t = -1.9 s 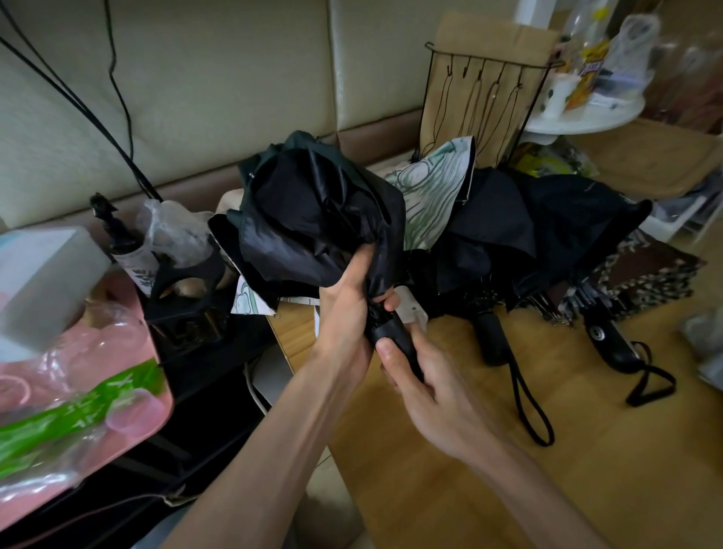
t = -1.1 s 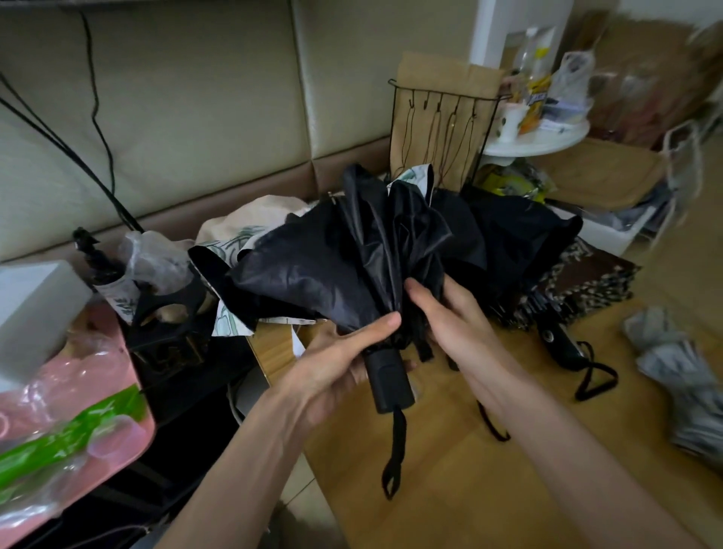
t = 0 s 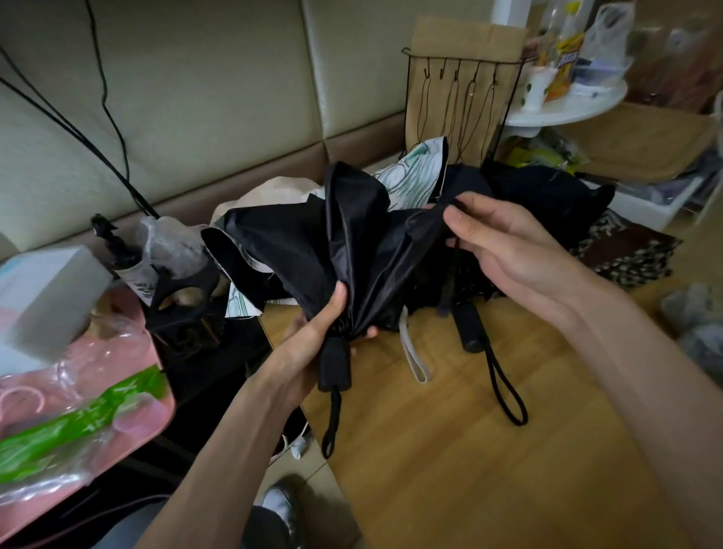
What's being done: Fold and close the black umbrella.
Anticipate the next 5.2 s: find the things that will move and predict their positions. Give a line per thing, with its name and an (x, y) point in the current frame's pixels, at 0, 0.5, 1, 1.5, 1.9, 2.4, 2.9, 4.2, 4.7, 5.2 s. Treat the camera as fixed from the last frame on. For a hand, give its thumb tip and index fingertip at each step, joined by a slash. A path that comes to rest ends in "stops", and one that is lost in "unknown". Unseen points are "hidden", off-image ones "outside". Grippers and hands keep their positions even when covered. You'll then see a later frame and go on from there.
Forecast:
black folding umbrella with dark green lining: (352, 258) (347, 263) (343, 257) (353, 271) (354, 278) (355, 281) (349, 278) (363, 234) (317, 245) (322, 244)
left hand: (347, 283)/(361, 296) (345, 288)/(343, 294) (392, 320)/(381, 307) (396, 330)/(392, 318) (395, 342)/(388, 325) (397, 349)/(391, 336) (399, 353)/(389, 342) (372, 299)/(362, 305) (332, 290)/(342, 332) (328, 292)/(330, 338)
right hand: (446, 219)/(427, 221) (437, 250)/(466, 234) (372, 212)/(361, 195) (322, 161)/(311, 141) (317, 224)/(312, 200) (325, 237)/(315, 207) (310, 213)/(287, 194) (368, 244)/(389, 223) (365, 235)/(385, 167) (386, 207)/(385, 201)

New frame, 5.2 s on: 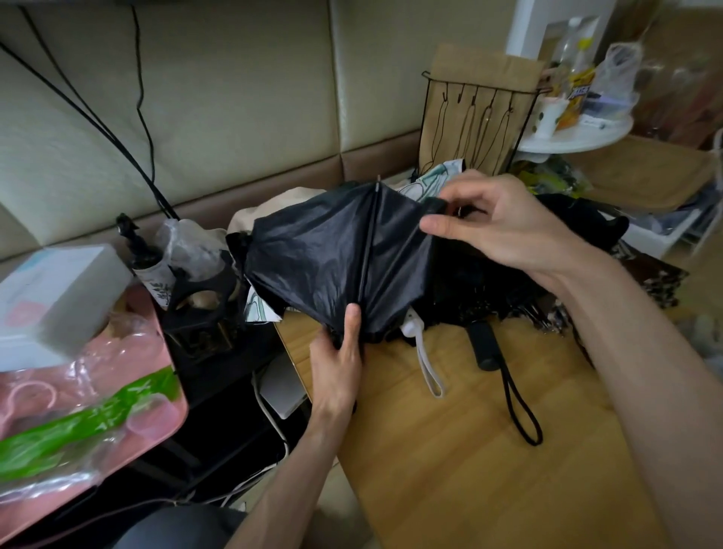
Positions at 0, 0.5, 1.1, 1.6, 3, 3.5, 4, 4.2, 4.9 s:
black folding umbrella with dark green lining: (352, 258) (353, 258) (364, 253) (356, 239) (357, 250) (353, 284) (362, 268) (360, 260) (362, 250)
left hand: (354, 304)/(351, 350) (352, 304)/(356, 343) (348, 296)/(355, 328) (329, 280)/(341, 316) (374, 311)/(355, 312) (386, 312)/(384, 332) (376, 307)/(383, 340) (353, 306)/(374, 343) (350, 296)/(349, 309)
right hand: (421, 227)/(417, 221) (455, 253)/(471, 251) (490, 265)/(465, 257) (494, 261)/(468, 263) (461, 229)/(460, 197) (291, 230)/(279, 198) (373, 232)/(379, 188) (405, 186)/(433, 133) (379, 249)/(428, 208)

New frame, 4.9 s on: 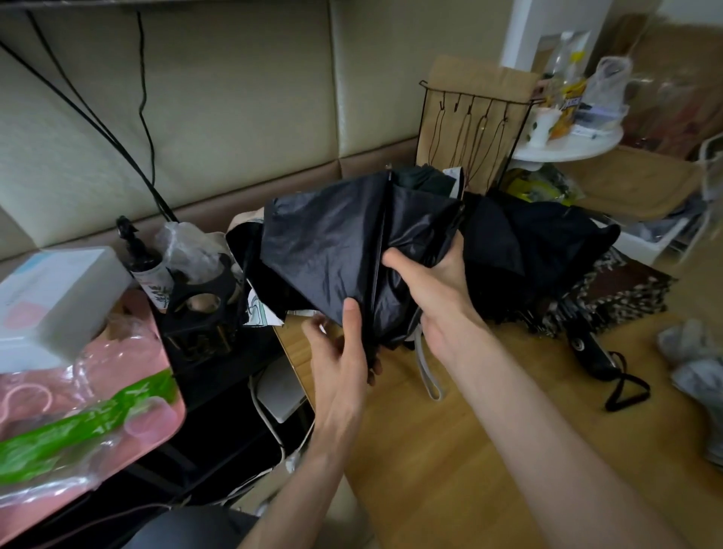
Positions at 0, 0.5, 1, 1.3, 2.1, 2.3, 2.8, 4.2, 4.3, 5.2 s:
black folding umbrella with dark green lining: (364, 255) (336, 256) (349, 260) (338, 258) (353, 258) (352, 257) (349, 249) (340, 251) (342, 244) (384, 275)
left hand: (352, 300)/(351, 313) (328, 286)/(347, 334) (334, 296)/(356, 343) (314, 296)/(344, 346) (334, 287)/(333, 339) (337, 287)/(336, 345) (326, 281)/(332, 336) (405, 316)/(369, 299) (381, 302)/(374, 320) (377, 315)/(381, 355)
right hand: (380, 254)/(428, 215) (431, 263)/(429, 240) (382, 244)/(393, 214) (417, 259)/(431, 251) (479, 266)/(466, 270) (468, 289)/(451, 261) (449, 254)/(458, 207) (371, 281)/(351, 245) (340, 301)/(311, 263) (304, 207)/(313, 192)

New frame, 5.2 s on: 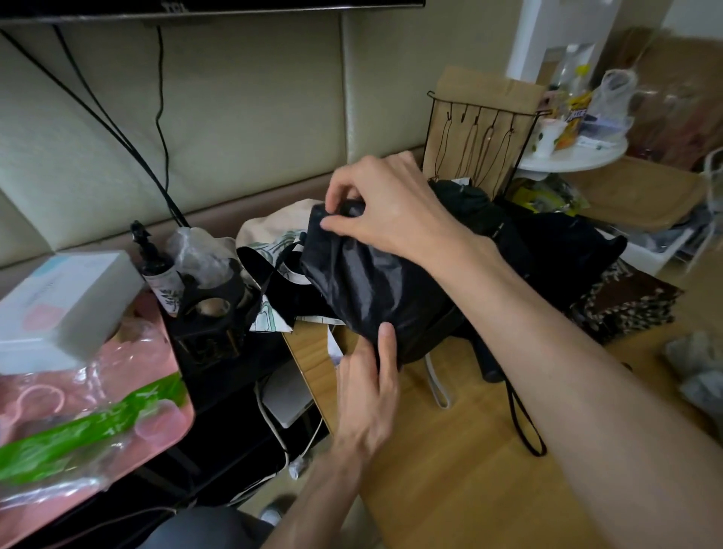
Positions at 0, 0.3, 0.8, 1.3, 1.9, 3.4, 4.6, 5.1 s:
black folding umbrella with dark green lining: (395, 283) (402, 282) (414, 285) (410, 285) (399, 283) (369, 262) (377, 252) (379, 260)
left hand: (388, 322)/(390, 362) (389, 321)/(389, 363) (405, 335)/(395, 373) (402, 336)/(390, 376) (373, 317)/(385, 364) (331, 303)/(374, 351) (325, 285)/(355, 339) (320, 294)/(345, 344)
right hand: (318, 215)/(326, 201) (353, 238)/(333, 228) (366, 240)/(335, 225) (353, 246)/(325, 238) (339, 200)/(336, 175) (406, 231)/(410, 218) (433, 241)/(429, 258) (497, 272)/(472, 255)

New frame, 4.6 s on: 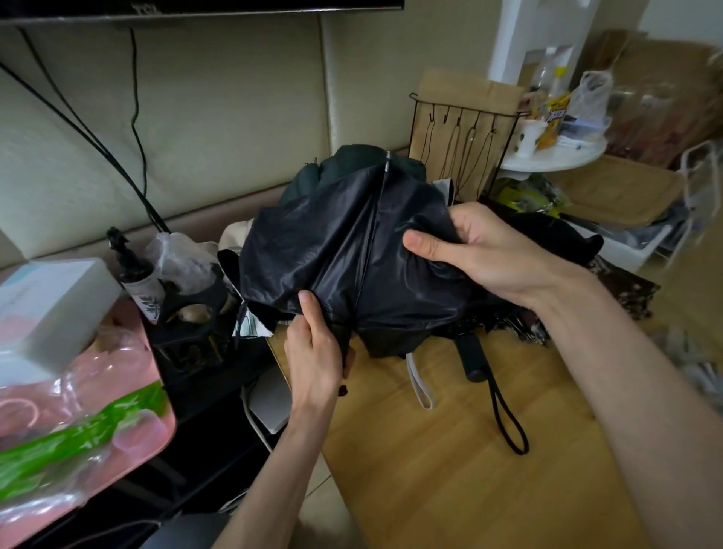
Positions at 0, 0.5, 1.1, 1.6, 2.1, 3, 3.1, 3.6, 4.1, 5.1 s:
black folding umbrella with dark green lining: (356, 255) (358, 263) (365, 266) (371, 253) (369, 256) (371, 255) (372, 257) (362, 263) (364, 265) (354, 266)
left hand: (305, 289)/(337, 343) (301, 298)/(327, 348) (311, 295)/(325, 339) (318, 283)/(350, 322) (356, 289)/(351, 311) (355, 306)/(359, 337) (356, 309)/(360, 346) (339, 306)/(354, 340) (337, 308)/(352, 353) (409, 334)/(367, 306)
right hand: (410, 243)/(407, 260) (474, 273)/(450, 256) (469, 311)/(458, 294) (491, 274)/(486, 266) (474, 279)/(472, 271) (458, 245)/(466, 258) (454, 244)/(455, 235) (454, 268)/(449, 263) (467, 257)/(468, 260) (413, 279)/(405, 257)

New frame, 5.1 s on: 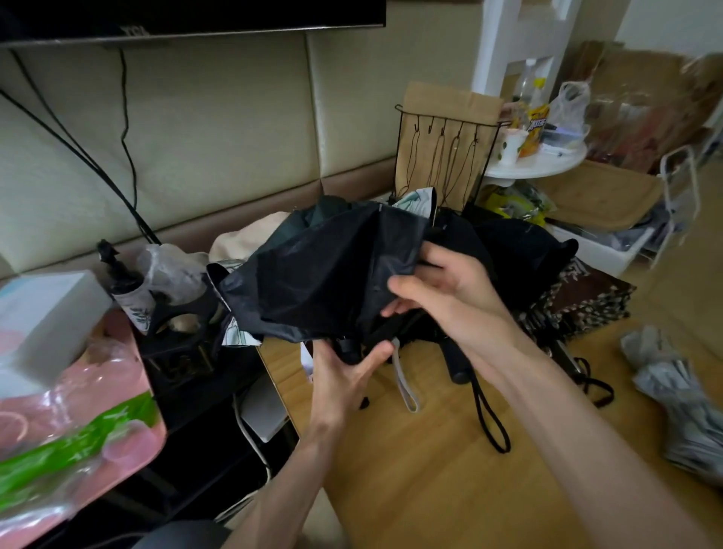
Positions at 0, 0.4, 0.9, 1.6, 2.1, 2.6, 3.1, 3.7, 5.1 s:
black folding umbrella with dark green lining: (337, 274) (349, 283) (358, 288) (371, 285) (375, 295) (371, 286) (370, 264) (366, 258) (361, 263)
left hand: (392, 339)/(353, 312) (341, 320)/(343, 362) (378, 329)/(365, 342) (378, 332)/(365, 365) (382, 339)/(366, 356) (367, 327)/(358, 345) (379, 321)/(371, 329) (380, 315)/(326, 278) (317, 298)/(292, 278)
right hand: (392, 285)/(385, 264) (378, 231)/(364, 211) (318, 234)/(332, 226) (324, 236)/(317, 219) (337, 292)/(289, 258) (369, 216)/(382, 189) (357, 268)/(381, 247) (347, 276)/(378, 241) (470, 288)/(454, 293)

